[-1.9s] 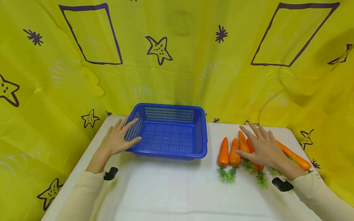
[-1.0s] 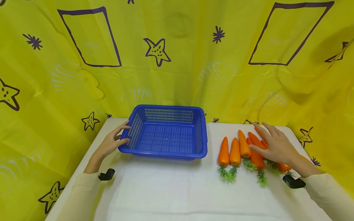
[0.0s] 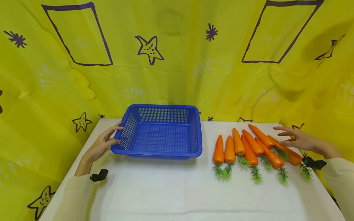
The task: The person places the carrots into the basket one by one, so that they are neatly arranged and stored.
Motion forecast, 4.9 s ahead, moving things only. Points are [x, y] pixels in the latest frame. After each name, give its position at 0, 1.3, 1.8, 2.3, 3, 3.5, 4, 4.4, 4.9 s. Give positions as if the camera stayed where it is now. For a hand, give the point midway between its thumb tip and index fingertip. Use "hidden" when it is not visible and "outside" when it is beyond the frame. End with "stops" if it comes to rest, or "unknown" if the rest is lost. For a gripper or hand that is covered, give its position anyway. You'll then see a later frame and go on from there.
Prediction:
orange toy carrot: [287, 152] hidden hidden [289, 135] [268, 122] [232, 114] [189, 114] [162, 119] [144, 128]

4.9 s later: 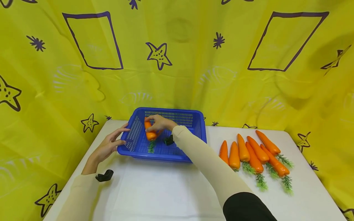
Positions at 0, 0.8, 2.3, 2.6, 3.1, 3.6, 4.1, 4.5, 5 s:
orange toy carrot: [150, 131] [144, 136] stops
right hand: [148, 126] [143, 132] [165, 126] [176, 123] [196, 120] [223, 119] [247, 122] [258, 123] [265, 133]

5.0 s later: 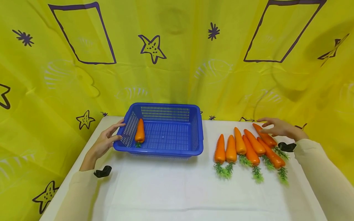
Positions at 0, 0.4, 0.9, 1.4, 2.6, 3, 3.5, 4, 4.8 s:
orange toy carrot: [265, 136] [266, 136] [266, 136] [266, 136] [272, 124] [270, 118] [266, 112] [253, 107] [199, 107]
right hand: [262, 127] [264, 132] [262, 132] [263, 132] [270, 120] [270, 114] [266, 107] [251, 102] [196, 102]

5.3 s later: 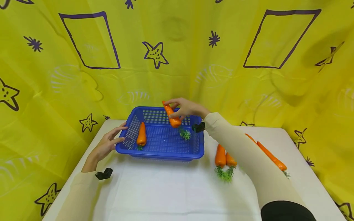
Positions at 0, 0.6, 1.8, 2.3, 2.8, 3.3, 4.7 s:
orange toy carrot: [171, 115] [154, 127] [149, 134] stops
right hand: [169, 111] [152, 123] [147, 130] [147, 130] [154, 128] [165, 125] [246, 131]

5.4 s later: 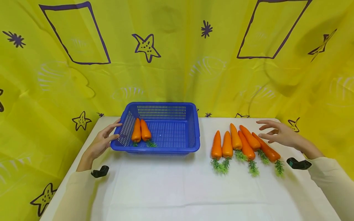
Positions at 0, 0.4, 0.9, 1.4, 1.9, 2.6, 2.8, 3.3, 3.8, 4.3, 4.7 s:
orange toy carrot: [267, 149] [267, 149] [266, 148] [267, 148] [267, 147] [269, 143] [268, 137] [269, 128] [262, 123] [236, 115] [211, 109]
right hand: [262, 129] [263, 138] [264, 143] [264, 143] [263, 144] [264, 139] [265, 133] [268, 123] [260, 119] [232, 111] [208, 105]

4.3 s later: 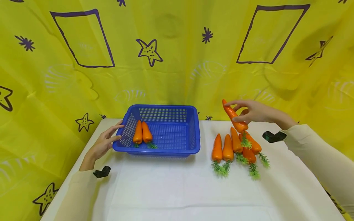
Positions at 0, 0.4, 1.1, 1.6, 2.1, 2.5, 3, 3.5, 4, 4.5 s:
orange toy carrot: [235, 117] [211, 111] [178, 111] [161, 119] [157, 127] [155, 131] stops
right hand: [232, 113] [208, 108] [174, 108] [158, 114] [154, 122] [152, 126] stops

